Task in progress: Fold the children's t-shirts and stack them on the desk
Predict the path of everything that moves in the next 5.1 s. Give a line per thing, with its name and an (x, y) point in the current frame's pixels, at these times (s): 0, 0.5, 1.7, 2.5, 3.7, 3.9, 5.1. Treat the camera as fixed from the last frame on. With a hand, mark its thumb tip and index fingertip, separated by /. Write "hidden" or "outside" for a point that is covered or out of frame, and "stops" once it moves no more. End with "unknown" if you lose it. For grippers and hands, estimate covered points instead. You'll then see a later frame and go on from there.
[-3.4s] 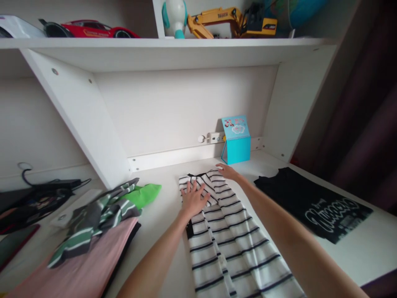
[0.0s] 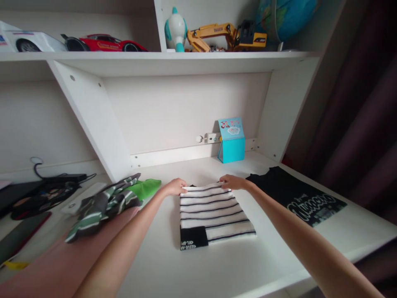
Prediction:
white t-shirt with black stripes: (212, 212) (210, 209) (227, 218) (220, 209) (216, 208) (217, 207) (228, 214)
left hand: (189, 192)/(187, 192) (186, 189)/(184, 190) (218, 234)/(225, 232) (206, 200)/(197, 185) (206, 202)/(200, 185) unknown
right hand: (223, 187)/(220, 187) (220, 185)/(222, 182) (240, 204)/(232, 201) (222, 187)/(217, 183) (210, 178)/(207, 176) (210, 182)/(207, 178) (246, 200)/(245, 197)

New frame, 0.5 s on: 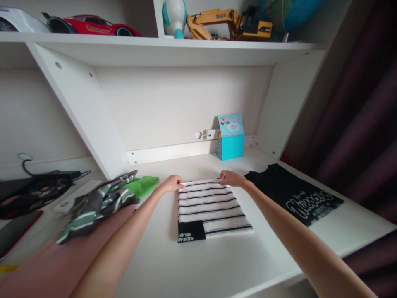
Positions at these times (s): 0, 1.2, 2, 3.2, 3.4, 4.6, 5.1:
white t-shirt with black stripes: (210, 208) (228, 218) (220, 207) (215, 207) (216, 205) (228, 213) (277, 180)
left hand: (185, 187)/(182, 188) (219, 234)/(225, 231) (205, 198)/(195, 183) (205, 200)/(199, 183) unknown
right hand: (219, 182)/(221, 179) (240, 202)/(232, 199) (222, 184)/(216, 180) (209, 176)/(206, 173) (209, 179)/(206, 176) (246, 198)/(244, 195) (300, 169)/(301, 167)

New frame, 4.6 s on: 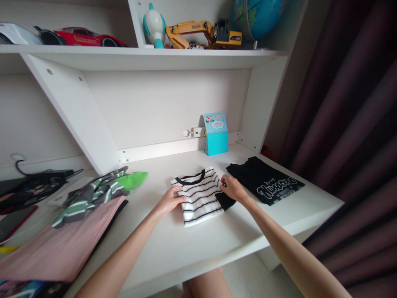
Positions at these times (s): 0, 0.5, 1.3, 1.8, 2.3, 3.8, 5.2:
white t-shirt with black stripes: (202, 197) (244, 168) (264, 178) (256, 180) stops
gray and green striped t-shirt: (92, 197) (92, 197) (92, 197) (96, 194) (121, 131) (177, 176) hidden
left hand: (186, 198)/(184, 190) (230, 175)/(229, 166) (220, 191)/(218, 181) (111, 189)/(116, 187) (107, 87)/(111, 93) (154, 117)/(157, 112) (130, 180)/(130, 180)
right hand: (223, 187)/(222, 185) (266, 160)/(268, 158) (250, 179)/(248, 171) (239, 174)/(236, 171) (188, 163)/(190, 144) (231, 133)/(231, 134) unknown

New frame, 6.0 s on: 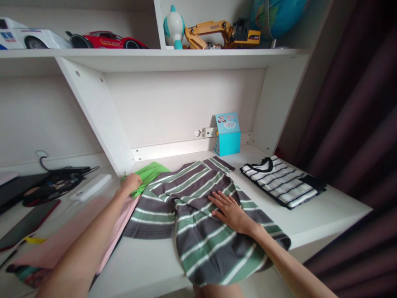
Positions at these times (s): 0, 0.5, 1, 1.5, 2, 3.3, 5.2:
gray and green striped t-shirt: hidden hidden (203, 216) (204, 215) (210, 209) (199, 201) (204, 205)
bright green t-shirt: (144, 174) (138, 175) (101, 210) (96, 212) stops

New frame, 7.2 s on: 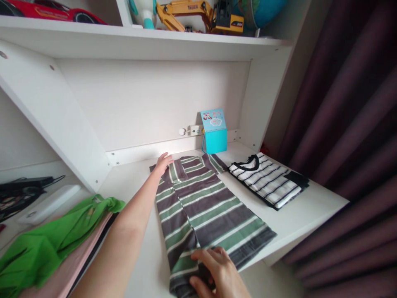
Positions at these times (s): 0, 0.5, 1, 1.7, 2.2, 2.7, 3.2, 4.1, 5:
left hand: (171, 156)/(171, 153) (164, 183)/(165, 177) (165, 183)/(165, 177) (165, 183)/(165, 177) (165, 183)/(166, 177) (158, 180)/(159, 176) (158, 180)/(157, 173) (159, 178)/(156, 168) (168, 182)/(159, 169)
right hand: (199, 283)/(190, 264) (218, 280)/(189, 259) (216, 271)/(196, 253) (175, 297)/(171, 297) outside outside/(151, 264) (175, 166)/(178, 164) (174, 165)/(175, 160) (205, 160)/(209, 160)

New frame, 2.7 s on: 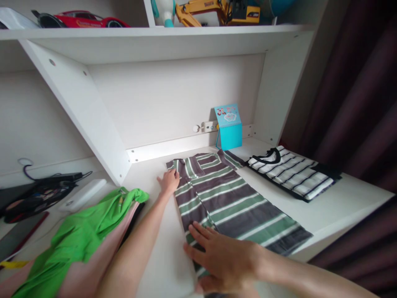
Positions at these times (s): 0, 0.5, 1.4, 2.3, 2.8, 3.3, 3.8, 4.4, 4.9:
gray and green striped t-shirt: (223, 205) (220, 204) (222, 206) (223, 206) (213, 214) (212, 215) (212, 215) (207, 206) (210, 210)
left hand: (177, 173)/(177, 170) (176, 173)/(174, 166) (177, 171)/(174, 162) (186, 175)/(176, 163) (172, 167)/(170, 161) (178, 171)/(178, 168) (176, 171)/(179, 171) (177, 170)/(176, 166) (186, 175)/(181, 167)
right hand: (197, 284)/(182, 245) (192, 160)/(194, 158) (190, 159)/(191, 155) (222, 153)/(225, 153) (178, 171)/(179, 164) (256, 217)/(254, 210) (224, 196)/(219, 197) (194, 164)/(197, 158) (197, 173)/(200, 163)

